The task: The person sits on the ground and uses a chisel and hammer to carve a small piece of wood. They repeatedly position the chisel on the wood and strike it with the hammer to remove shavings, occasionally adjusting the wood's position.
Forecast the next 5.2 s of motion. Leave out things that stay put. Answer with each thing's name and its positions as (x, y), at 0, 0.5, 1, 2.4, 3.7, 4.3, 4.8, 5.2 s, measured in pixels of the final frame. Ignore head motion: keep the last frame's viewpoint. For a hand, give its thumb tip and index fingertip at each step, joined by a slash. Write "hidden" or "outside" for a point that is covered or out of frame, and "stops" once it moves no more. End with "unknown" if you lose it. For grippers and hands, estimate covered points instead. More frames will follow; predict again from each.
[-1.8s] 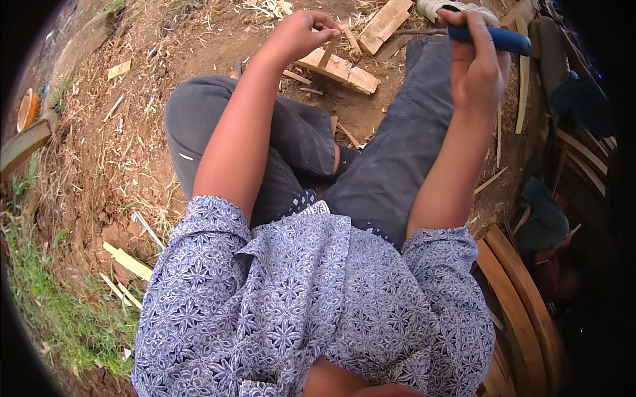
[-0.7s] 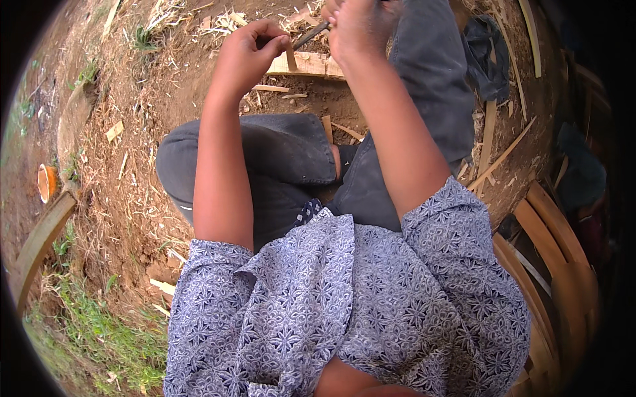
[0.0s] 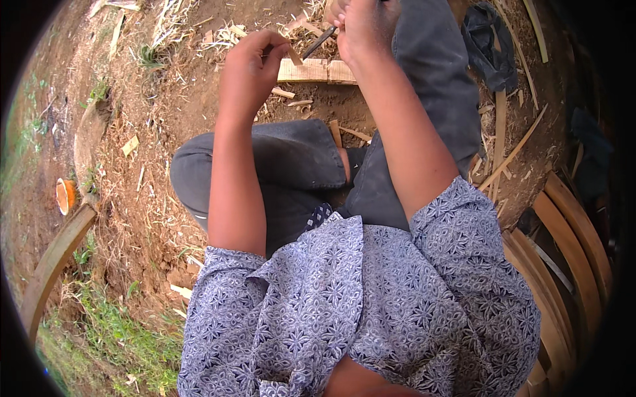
blue-handled chisel: (348, 18) (340, 13) (324, 8) (337, 6) (346, 3) outside outside outside
small thin piece of wood: (293, 56) (295, 59) (296, 58) (303, 54) stops
right hand: outside outside outside outside outside outside/(312, 2) outside outside

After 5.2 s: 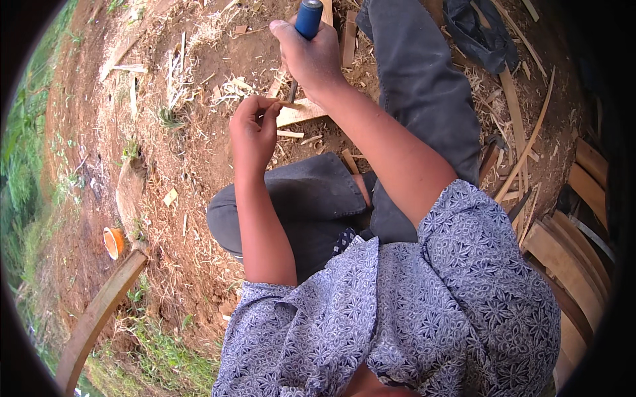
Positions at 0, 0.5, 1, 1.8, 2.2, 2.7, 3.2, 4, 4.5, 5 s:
blue-handled chisel: (304, 42) (289, 51) (306, 39) (279, 58) (294, 61) (294, 46) (283, 67) (281, 64) (282, 74) (285, 54)
right hand: (272, 28)/(283, 48) (264, 45)/(270, 61) (276, 27)/(288, 47) (250, 51)/(266, 67) (270, 55)/(278, 68) (263, 35)/(276, 55) (259, 62)/(269, 77) (253, 57)/(269, 73) (258, 72)/(263, 79) (255, 49)/(267, 66)

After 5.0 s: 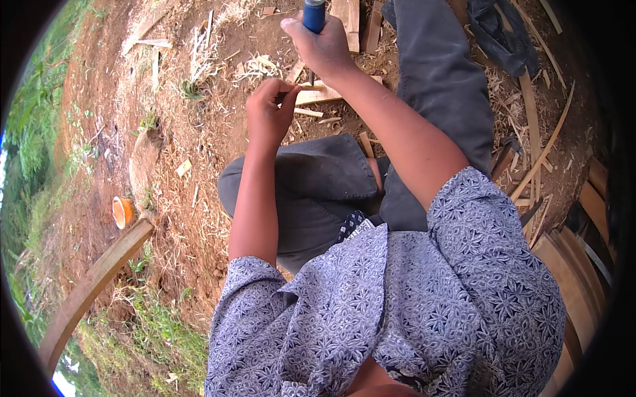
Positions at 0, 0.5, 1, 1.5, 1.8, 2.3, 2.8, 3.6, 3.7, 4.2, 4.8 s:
blue-handled chisel: (313, 33) (323, 33) (312, 45) (317, 25) (305, 42) (307, 44) (318, 42) (311, 49) (321, 40) (316, 23) (315, 43)
right hand: (285, 25)/(295, 43) (295, 28)/(306, 41) (285, 39)/(299, 52) (287, 14)/(300, 31) (277, 34)/(292, 48) (279, 38)/(293, 52) (292, 34)/(304, 49) (286, 43)/(297, 56) (292, 32)/(308, 45) (284, 15)/(305, 31) (290, 34)/(305, 48)

